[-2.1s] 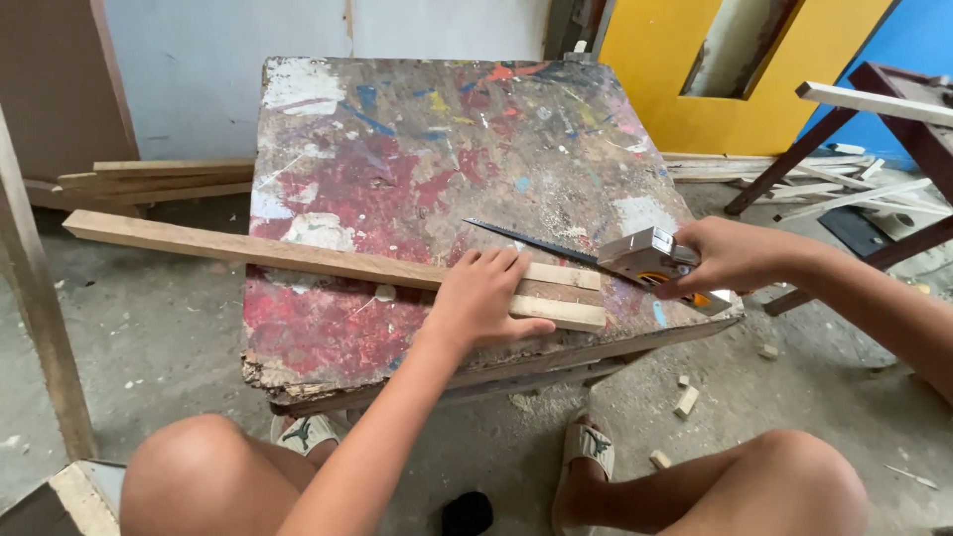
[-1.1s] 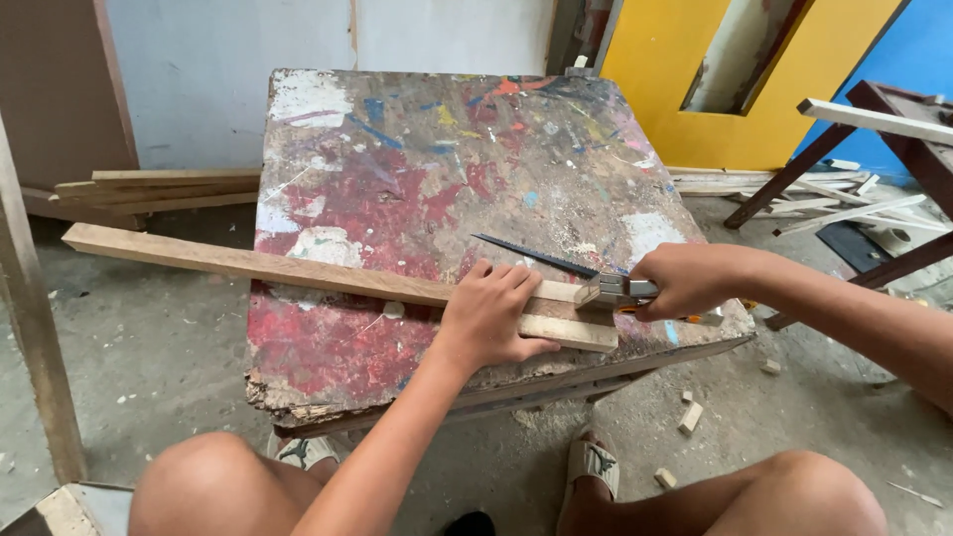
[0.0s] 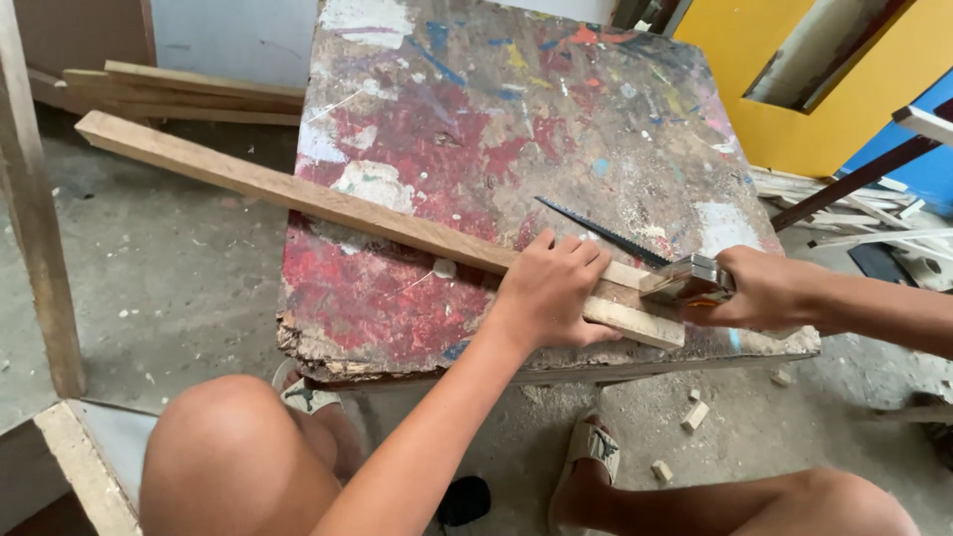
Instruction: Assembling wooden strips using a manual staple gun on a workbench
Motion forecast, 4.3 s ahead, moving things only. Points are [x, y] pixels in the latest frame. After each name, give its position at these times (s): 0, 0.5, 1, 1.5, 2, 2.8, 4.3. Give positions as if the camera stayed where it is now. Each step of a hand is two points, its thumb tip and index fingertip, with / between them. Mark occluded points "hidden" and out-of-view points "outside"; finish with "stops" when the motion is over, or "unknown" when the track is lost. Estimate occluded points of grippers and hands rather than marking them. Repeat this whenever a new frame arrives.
metal staple gun with orange trim: [685, 283] [709, 284] [738, 308] [723, 305] [719, 301] [724, 304] [677, 284]
left hand: [618, 342]/[596, 268] [619, 342]/[593, 271] [612, 339]/[601, 264] [608, 343]/[600, 260] [616, 341]/[595, 264] [617, 339]/[591, 264] [592, 335]/[575, 261]
right hand: [687, 318]/[706, 318] [719, 319]/[746, 317] [748, 353]/[784, 340] [732, 345]/[765, 330] [723, 342]/[764, 322] [717, 329]/[720, 327] [692, 329]/[713, 315]

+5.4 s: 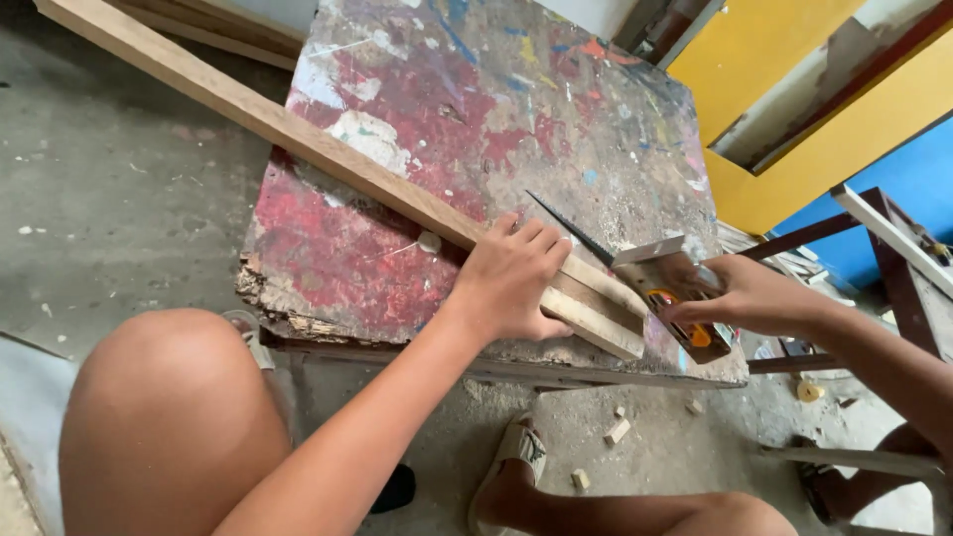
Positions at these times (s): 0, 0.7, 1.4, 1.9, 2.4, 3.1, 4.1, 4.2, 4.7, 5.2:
metal staple gun with orange trim: [673, 292] [622, 285] [616, 279] [614, 277] [688, 309] [741, 330] [713, 360] [712, 352] [688, 348] [686, 346]
long wooden strip with two short side pieces: [362, 174] [367, 177] [358, 171] [368, 175] [365, 175] [398, 192] [366, 203] [368, 193] [365, 177] [370, 183]
left hand: [571, 337]/[557, 253] [559, 331]/[546, 253] [568, 332]/[542, 251] [569, 330]/[543, 252] [495, 263]/[511, 239] [509, 246]/[532, 256] [518, 288]/[512, 270] [518, 282]/[510, 266] [524, 273]/[511, 255] [525, 273]/[514, 254]
right hand: [661, 313]/[700, 315] [622, 334]/[640, 315] [615, 322]/[633, 317] [605, 311]/[626, 308] [678, 332]/[681, 338] [726, 352]/[731, 369] [703, 396]/[740, 394] [707, 388]/[730, 386] [688, 392]/[713, 383] [661, 378]/[702, 380]

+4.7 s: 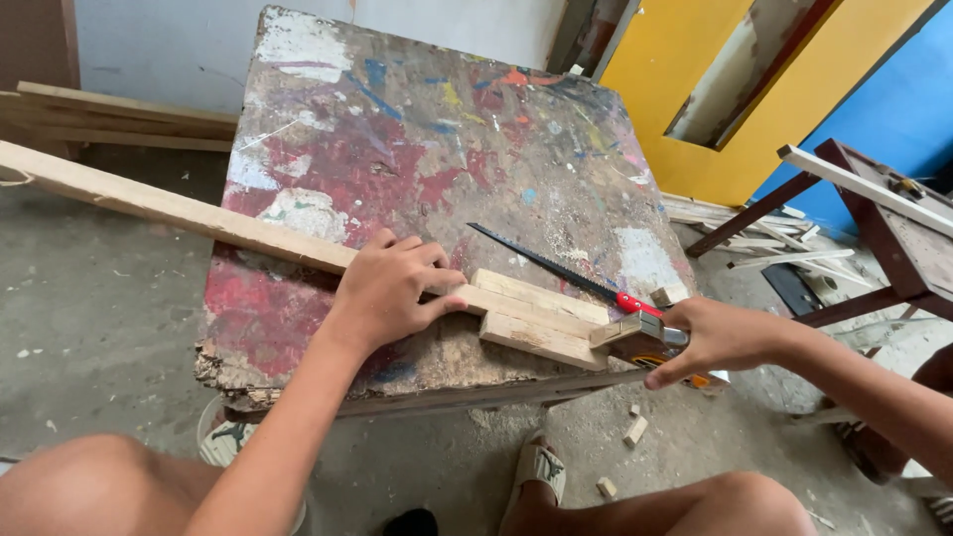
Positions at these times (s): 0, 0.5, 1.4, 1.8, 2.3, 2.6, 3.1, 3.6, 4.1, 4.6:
metal staple gun with orange trim: [640, 339] [636, 338] [652, 322] [603, 325] [583, 328] [565, 320] [566, 318] [559, 312] [605, 309] [599, 327]
long wooden strip with two short side pieces: [298, 247] [304, 251] [295, 248] [303, 266] stops
left hand: [467, 302]/[454, 287] [468, 302]/[456, 285] [467, 303]/[457, 286] [482, 314]/[471, 299] stops
right hand: [647, 382]/[672, 367] [619, 373]/[659, 367] [658, 358]/[673, 352] [624, 364]/[623, 348] [600, 365]/[600, 338] [575, 366]/[591, 341] [570, 354]/[590, 333] [560, 351]/[591, 344] [619, 355]/[644, 338] [608, 371]/[621, 353]

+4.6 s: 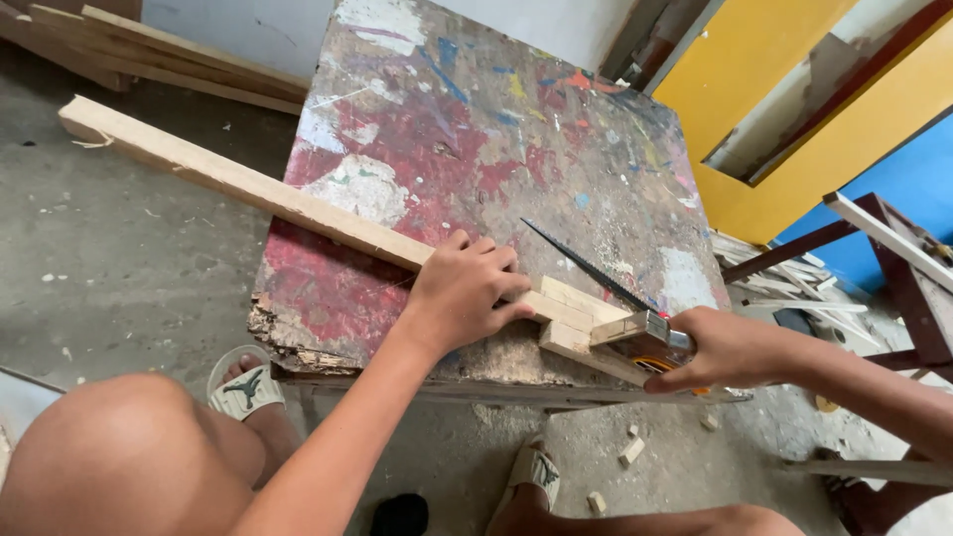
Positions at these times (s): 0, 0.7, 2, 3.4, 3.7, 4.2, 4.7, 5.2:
metal staple gun with orange trim: [645, 342] [641, 339] [764, 414] [732, 412] [732, 407] [730, 408] [740, 416] [789, 443]
long wooden strip with two short side pieces: [360, 234] [355, 232] [393, 253] [604, 64] outside outside outside [550, 259]
left hand: [533, 312]/[518, 293] [534, 311]/[524, 291] [517, 288]/[536, 292] [703, 71]/[640, 50] outside outside outside [540, 190]/[537, 214]
right hand: [649, 388]/[662, 372] [638, 370]/[639, 364] [752, 416]/[737, 420] [727, 409]/[735, 430] [729, 403]/[729, 410] [723, 404]/[724, 423] [733, 412]/[734, 434] [787, 431]/[787, 426]

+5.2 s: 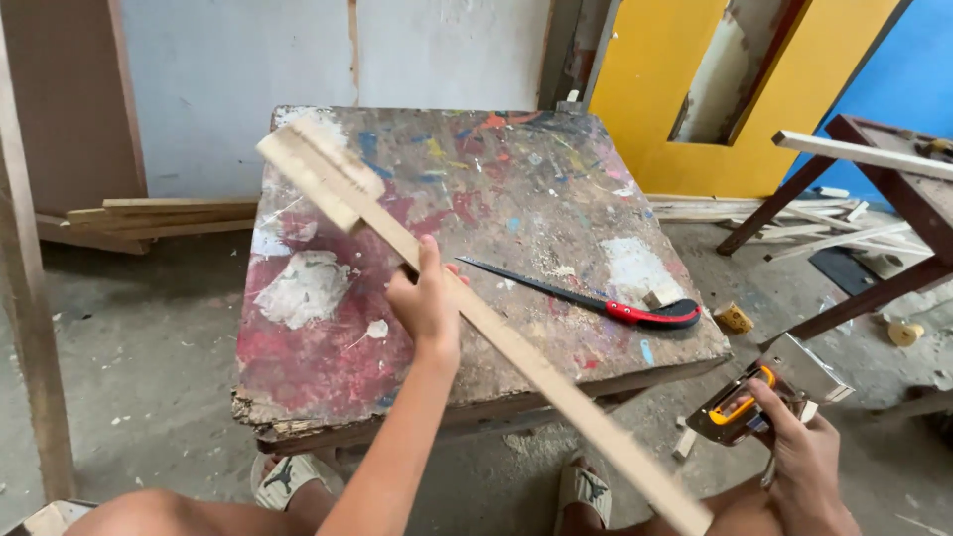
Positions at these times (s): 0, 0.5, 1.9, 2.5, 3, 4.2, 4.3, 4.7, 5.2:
metal staple gun with orange trim: [764, 393] [767, 400] [749, 407] [748, 403] [739, 400] [771, 407] [773, 407] [769, 413] [785, 426]
long wooden strip with two short side pieces: [454, 293] [447, 320] [446, 364] stops
small wooden block: [663, 296] [663, 296] hidden [466, 222] [466, 243] hidden hidden hidden [515, 291]
left hand: [429, 240]/[439, 259] [455, 279]/[460, 303] [642, 290]/[649, 283] [471, 227]/[466, 219] [466, 241]/[453, 253] [447, 252]/[463, 243] [455, 262]/[468, 238] [467, 270]/[485, 268] [566, 425]/[605, 379]
right hand: [755, 381]/[761, 376] [760, 390]/[753, 402] [741, 400]/[745, 412] [735, 398]/[743, 411] [725, 394]/[729, 406] [769, 399]/[769, 401] [772, 400]/[770, 399] [771, 401]/[767, 401] [782, 420]/[774, 426]

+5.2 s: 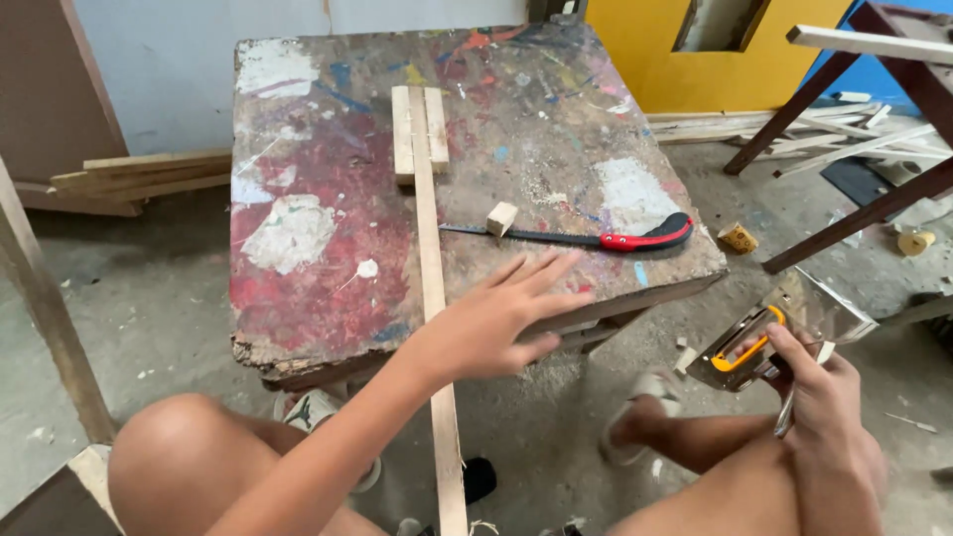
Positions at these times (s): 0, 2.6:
left hand: [553, 343]/[590, 298] [450, 525]/[445, 515]

